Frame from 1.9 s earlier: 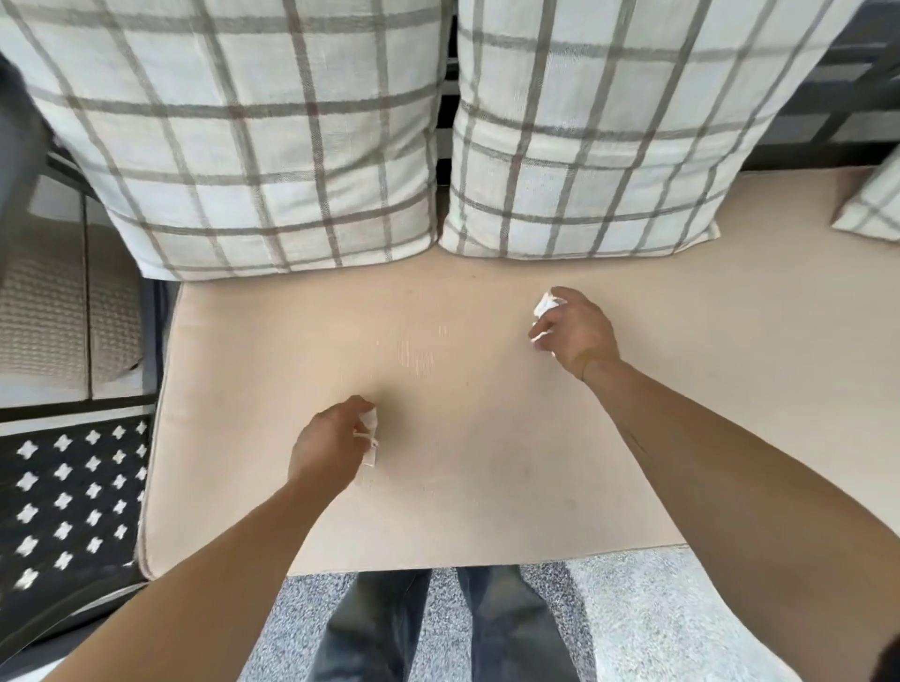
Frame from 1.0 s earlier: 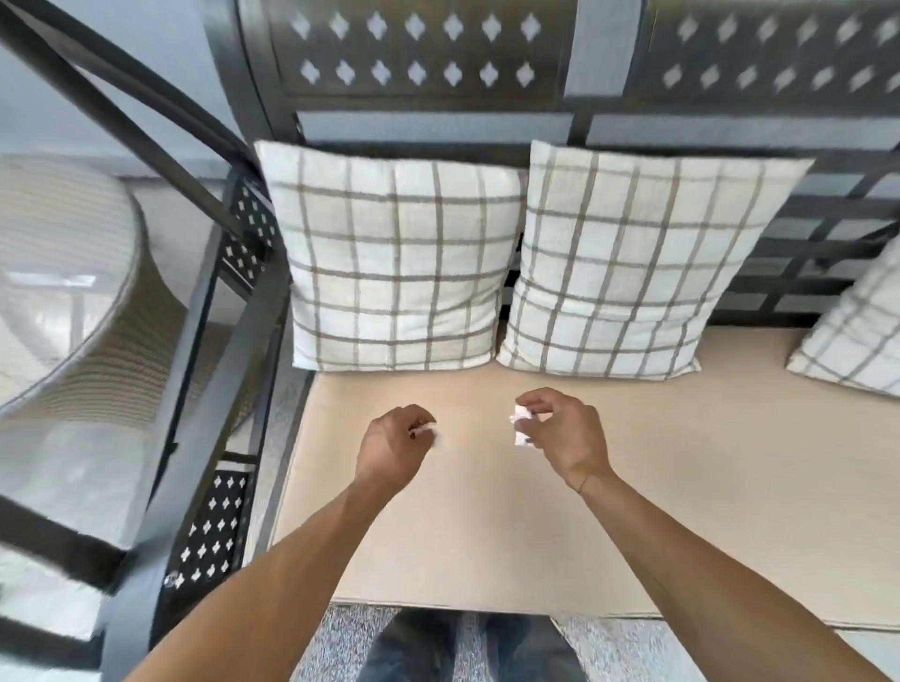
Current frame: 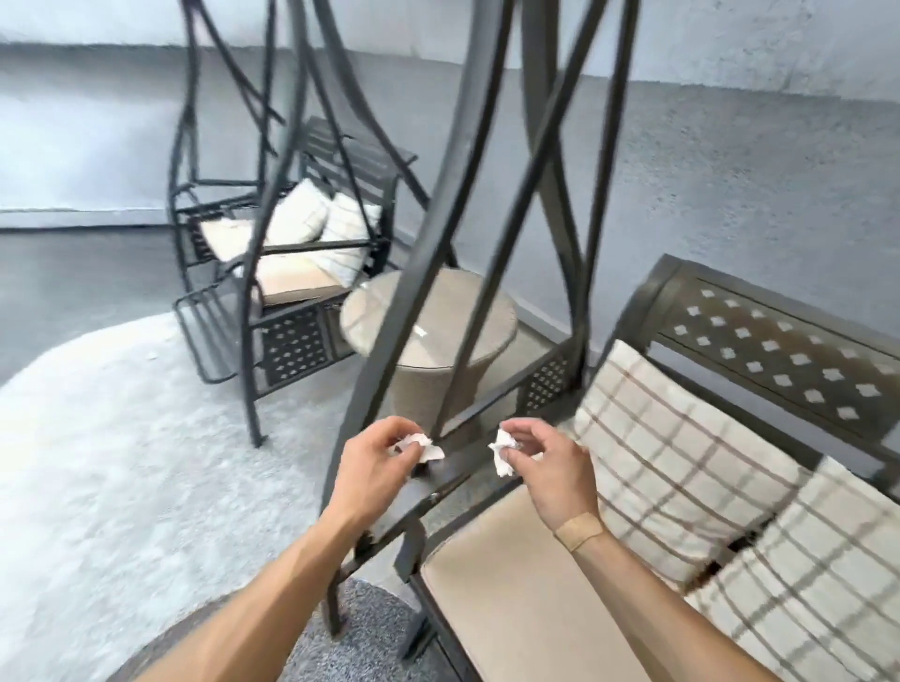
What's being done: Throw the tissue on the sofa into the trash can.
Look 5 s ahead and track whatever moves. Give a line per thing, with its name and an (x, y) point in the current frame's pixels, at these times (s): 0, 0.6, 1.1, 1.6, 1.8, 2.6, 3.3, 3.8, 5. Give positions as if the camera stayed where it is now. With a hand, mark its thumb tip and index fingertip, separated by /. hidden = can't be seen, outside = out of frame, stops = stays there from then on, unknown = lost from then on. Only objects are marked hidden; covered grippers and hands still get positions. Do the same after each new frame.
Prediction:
small crumpled white tissue: (423, 447) outside outside outside outside outside outside outside outside
small crumpled white tissue: (503, 451) outside outside outside outside outside outside outside outside
left hand: (408, 447)/(411, 444) outside outside outside outside outside outside outside outside
right hand: (488, 454)/(488, 431) outside outside outside outside outside outside outside outside

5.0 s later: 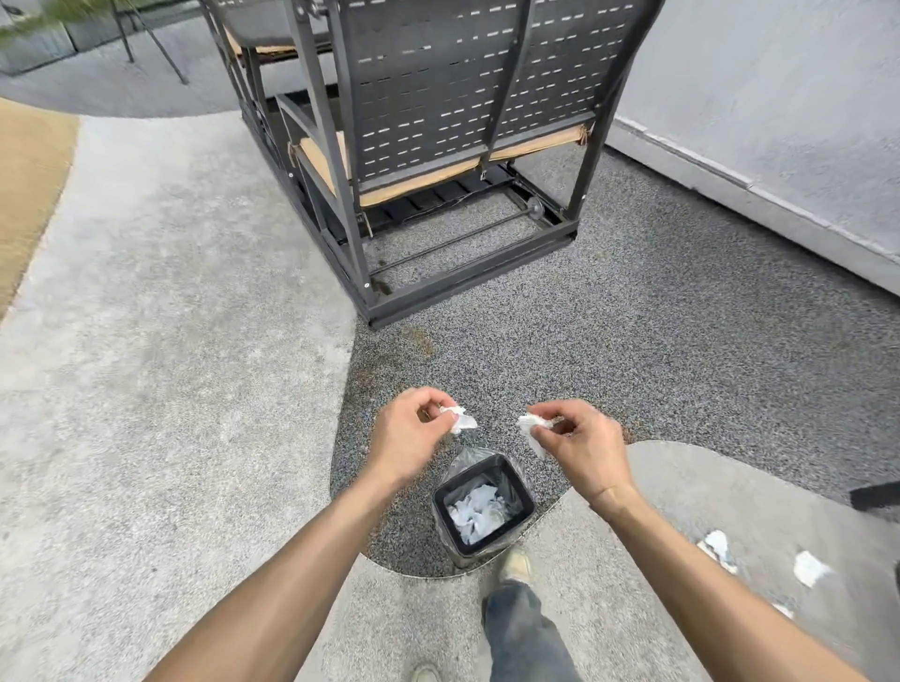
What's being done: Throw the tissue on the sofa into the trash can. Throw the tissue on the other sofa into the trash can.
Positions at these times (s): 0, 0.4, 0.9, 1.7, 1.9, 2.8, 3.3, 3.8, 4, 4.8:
small crumpled white tissue: (458, 419) (491, 356) (461, 423) (466, 498) hidden hidden hidden hidden hidden hidden
small crumpled white tissue: (533, 429) (546, 352) (511, 419) (487, 502) hidden hidden hidden hidden hidden hidden
left hand: (455, 412)/(456, 404) (485, 355)/(487, 346) (456, 420)/(455, 419) (463, 504)/(459, 503) (464, 499)/(459, 496) (640, 316)/(645, 266) outside outside outside outside
right hand: (534, 426)/(531, 406) (547, 351)/(542, 335) (513, 417)/(507, 408) (499, 508)/(496, 500) (506, 499)/(505, 493) (692, 355)/(736, 318) outside outside outside outside

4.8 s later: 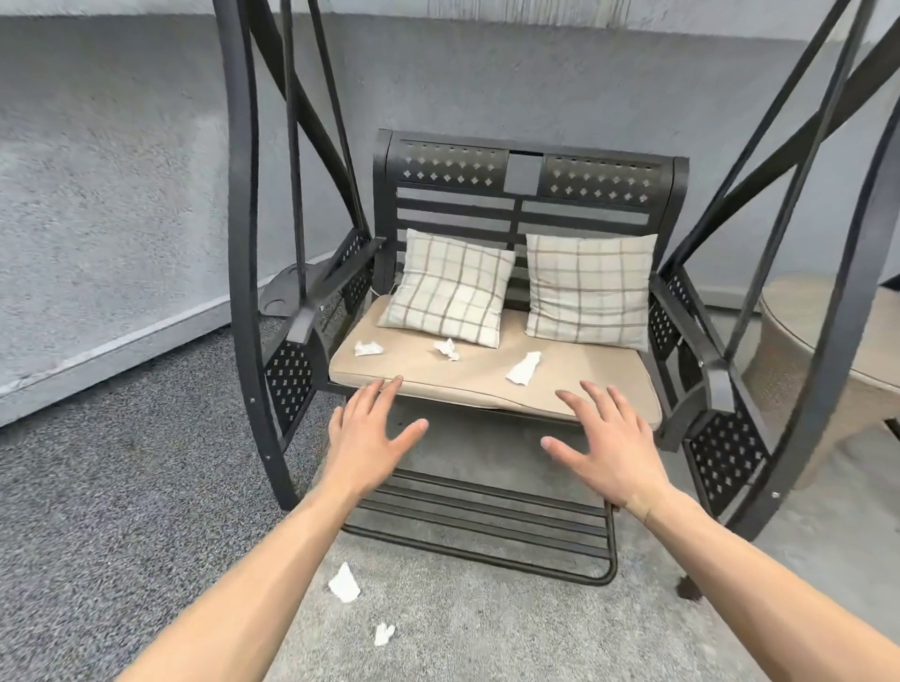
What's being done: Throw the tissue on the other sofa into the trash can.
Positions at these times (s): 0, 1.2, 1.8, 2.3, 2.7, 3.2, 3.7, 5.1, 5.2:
small white tissue wad: (368, 349) (368, 349) (368, 349) (369, 348) (379, 353) (406, 356) (437, 360) (355, 283) (342, 295)
twisted white tissue: (446, 349) (446, 349) (446, 349) (446, 349) (446, 349) (447, 347) (440, 359) (362, 272) (349, 283)
long crumpled white tissue: (523, 368) (523, 368) (523, 368) (524, 360) (522, 367) (468, 350) (463, 354) (416, 247) (405, 254)
left hand: (419, 415)/(395, 373) (411, 311)/(390, 293) (386, 336)/(371, 324) (386, 356)/(371, 346) (378, 352)/(375, 352) (443, 358)/(452, 352) (435, 362)/(436, 362) (363, 279)/(361, 276) (346, 294)/(344, 291)
right hand: (545, 434)/(560, 387) (516, 312)/(526, 294) (494, 347)/(509, 330) (506, 376)/(519, 364) (514, 368)/(515, 366) (466, 348)/(453, 336) (469, 351)/(463, 352) (423, 244)/(409, 239) (406, 253)/(392, 249)

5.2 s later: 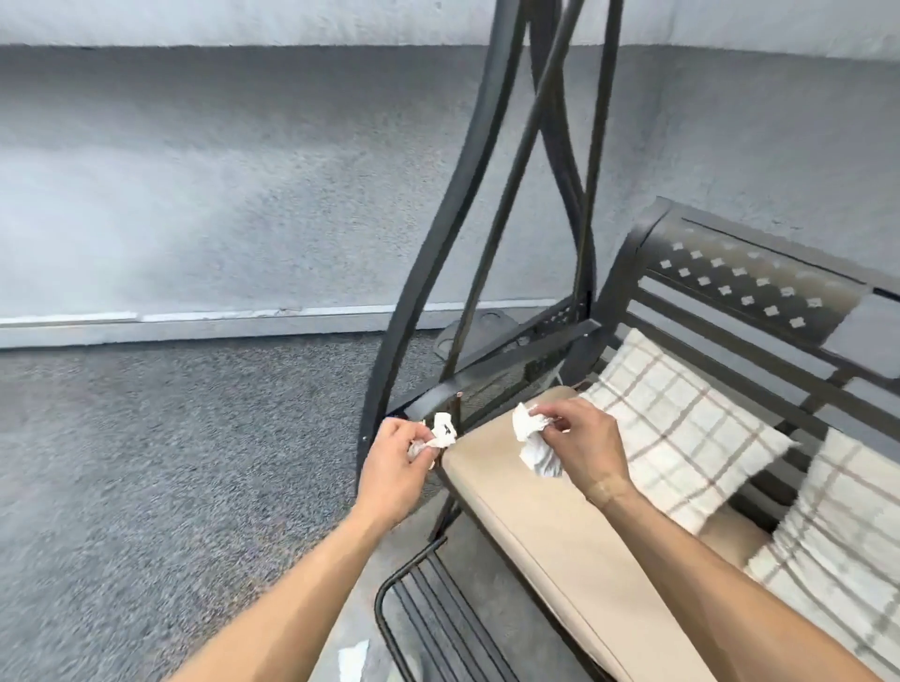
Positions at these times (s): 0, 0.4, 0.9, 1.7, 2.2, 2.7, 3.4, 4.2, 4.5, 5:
small white tissue wad: (423, 444) (151, 596) hidden hidden hidden hidden hidden outside hidden hidden
twisted white tissue: (442, 432) (177, 562) hidden hidden hidden hidden hidden outside hidden hidden
long crumpled white tissue: (534, 439) (311, 513) outside hidden hidden hidden outside outside outside outside
left hand: (426, 448)/(425, 443) (158, 600)/(152, 597) unknown
right hand: (543, 433)/(524, 416) (306, 505)/(278, 499) outside unknown

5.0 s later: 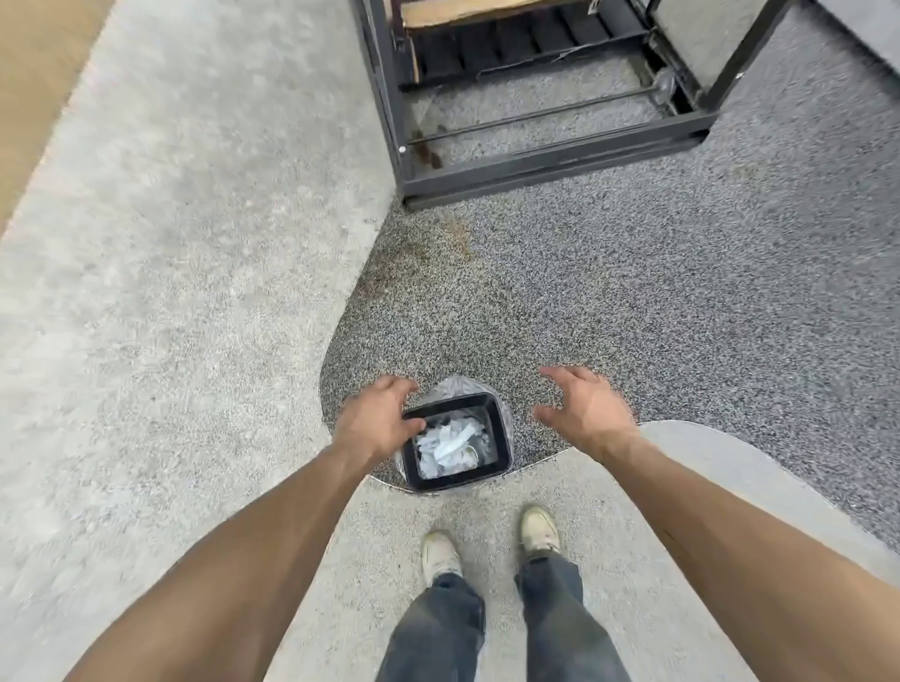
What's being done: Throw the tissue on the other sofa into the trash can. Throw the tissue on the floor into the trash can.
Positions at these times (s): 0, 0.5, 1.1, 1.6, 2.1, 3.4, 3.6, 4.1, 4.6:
white tissue scrap: hidden (706, 565) (706, 565) (706, 565) (706, 565) (706, 565) (706, 565) (695, 567) (725, 559)
left hand: (428, 420)/(419, 378) (759, 437)/(743, 329) outside outside outside (732, 571)/(767, 559) (708, 579)/(732, 578) (692, 559)/(702, 573) (735, 569)/(748, 572)
right hand: (535, 412)/(543, 364) outside outside outside outside (786, 648)/(816, 646) (763, 655)/(789, 645) (778, 654)/(766, 648) (817, 632)/(853, 614)

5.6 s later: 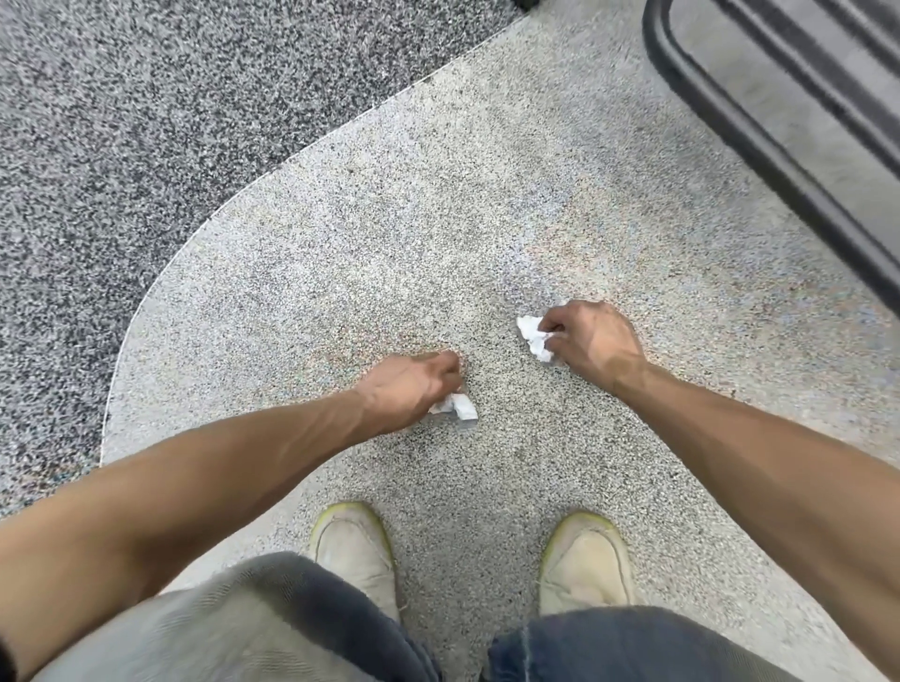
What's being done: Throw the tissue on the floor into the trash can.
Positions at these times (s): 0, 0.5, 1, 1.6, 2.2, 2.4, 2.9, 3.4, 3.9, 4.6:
white tissue scrap: (443, 406) (333, 318) hidden hidden hidden hidden hidden hidden hidden hidden
torn white tissue: (458, 406) (356, 303) hidden hidden hidden hidden hidden hidden hidden hidden
tiny crumpled white tissue: (543, 347) (605, 299) hidden hidden hidden hidden hidden hidden hidden hidden
wide white tissue piece: (534, 333) (584, 271) hidden hidden hidden hidden hidden hidden hidden hidden
left hand: (451, 386)/(451, 383) (310, 304)/(326, 273) unknown
right hand: (558, 338)/(546, 331) (629, 284)/(602, 268) unknown

